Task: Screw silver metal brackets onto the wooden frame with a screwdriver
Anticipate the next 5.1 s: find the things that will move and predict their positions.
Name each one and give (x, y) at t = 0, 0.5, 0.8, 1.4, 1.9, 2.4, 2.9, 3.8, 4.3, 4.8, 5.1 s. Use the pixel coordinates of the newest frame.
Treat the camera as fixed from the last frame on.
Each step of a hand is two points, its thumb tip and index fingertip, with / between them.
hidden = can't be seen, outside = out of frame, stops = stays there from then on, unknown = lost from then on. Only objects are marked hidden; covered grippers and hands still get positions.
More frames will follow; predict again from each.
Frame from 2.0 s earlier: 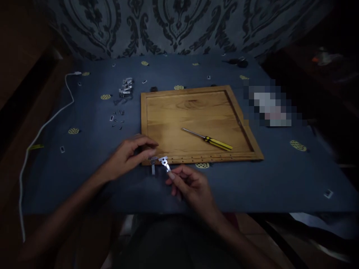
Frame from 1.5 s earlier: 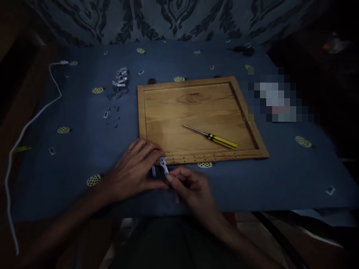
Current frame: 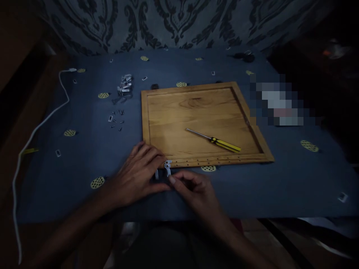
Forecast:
left hand: (171, 187)/(168, 164) (170, 179)/(167, 164) (171, 180)/(167, 164) (171, 179)/(166, 165) (171, 179)/(166, 166) (173, 188)/(167, 161) (172, 183)/(166, 163) stops
right hand: (166, 177)/(169, 188) (170, 176)/(168, 175) (181, 170)/(172, 167) (177, 171)/(167, 166) (174, 172)/(165, 167) (173, 172)/(164, 167) (173, 171)/(161, 166) (175, 172)/(162, 165) (185, 164)/(173, 157) (176, 172)/(165, 169) (176, 174)/(166, 170)

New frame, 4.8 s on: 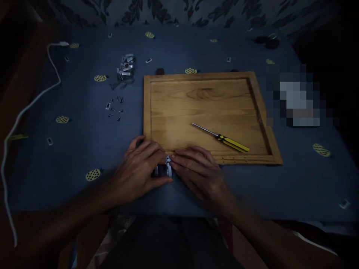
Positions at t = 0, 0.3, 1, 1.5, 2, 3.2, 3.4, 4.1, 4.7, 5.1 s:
left hand: (174, 176)/(166, 162) (173, 177)/(166, 162) (170, 185)/(162, 157) (171, 178)/(166, 160) (172, 178)/(168, 160) (172, 179)/(167, 162) (172, 179)/(167, 162) (175, 182)/(168, 159) stops
right hand: (178, 170)/(166, 166) (177, 171)/(167, 166) (174, 169)/(165, 167) (174, 170)/(166, 167) (176, 171)/(167, 167) (181, 150)/(173, 147) (182, 145)/(175, 142) (139, 112)/(133, 111) (118, 103)/(119, 96) (116, 99)/(120, 97)

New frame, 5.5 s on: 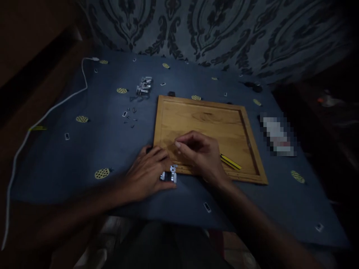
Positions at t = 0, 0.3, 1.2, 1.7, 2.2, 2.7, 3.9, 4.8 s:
yellow and black screwdriver: (220, 155) (220, 155) (220, 155) (220, 155) (220, 155) (218, 155) (221, 168) (214, 164)
small screw: (174, 143) (175, 162) (172, 166) (172, 167) (175, 165) stops
right hand: (173, 141)/(174, 142) (177, 160)/(176, 162) (176, 167)/(172, 172) (176, 171)/(170, 170) (214, 159)/(211, 152) (220, 160)/(217, 155) (248, 165)/(241, 161) (232, 158)/(228, 159)

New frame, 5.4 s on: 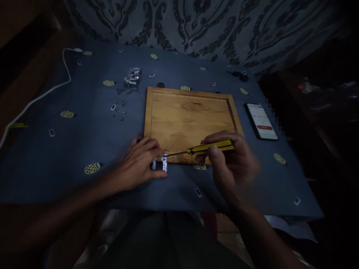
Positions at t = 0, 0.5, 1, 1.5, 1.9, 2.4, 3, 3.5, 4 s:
yellow and black screwdriver: (194, 151) (191, 151) (193, 151) (189, 152) (184, 153) (184, 151) (183, 150) (179, 152) (176, 148)
right hand: (208, 143)/(205, 144) (201, 145)/(200, 144) (207, 145)/(205, 145) (197, 147)/(198, 145) (183, 151)/(186, 148) (184, 147)/(186, 146) (184, 145)/(187, 143) (182, 149)/(181, 146) (176, 144)/(176, 138)

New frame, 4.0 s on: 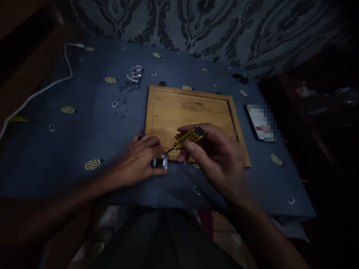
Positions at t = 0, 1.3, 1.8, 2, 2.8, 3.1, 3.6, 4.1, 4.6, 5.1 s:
yellow and black screwdriver: (179, 144) (185, 144) (183, 147) (183, 144) (181, 144) (181, 147) (183, 148) (193, 183) (200, 201) hidden
right hand: (179, 141)/(179, 135) (182, 141)/(191, 132) (183, 142)/(191, 133) (190, 139)/(188, 125) (181, 142)/(181, 130) (177, 146)/(183, 139) (184, 141)/(192, 139) (179, 162)/(170, 155) (176, 168)/(165, 155) (177, 169)/(166, 158)

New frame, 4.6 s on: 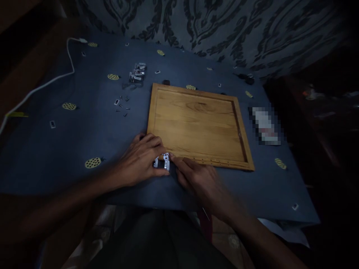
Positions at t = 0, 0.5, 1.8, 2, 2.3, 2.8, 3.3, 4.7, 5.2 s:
yellow and black screwdriver: (201, 204) hidden hidden hidden (205, 171) (199, 152) (198, 151) (188, 144) (188, 145)
right hand: (178, 169)/(167, 156) (178, 170)/(168, 158) (178, 170)/(168, 158) (178, 169)/(168, 157) (204, 149)/(196, 137) (211, 145)/(208, 134) (208, 144)/(206, 132) (191, 134)/(189, 122) (191, 138)/(190, 123)

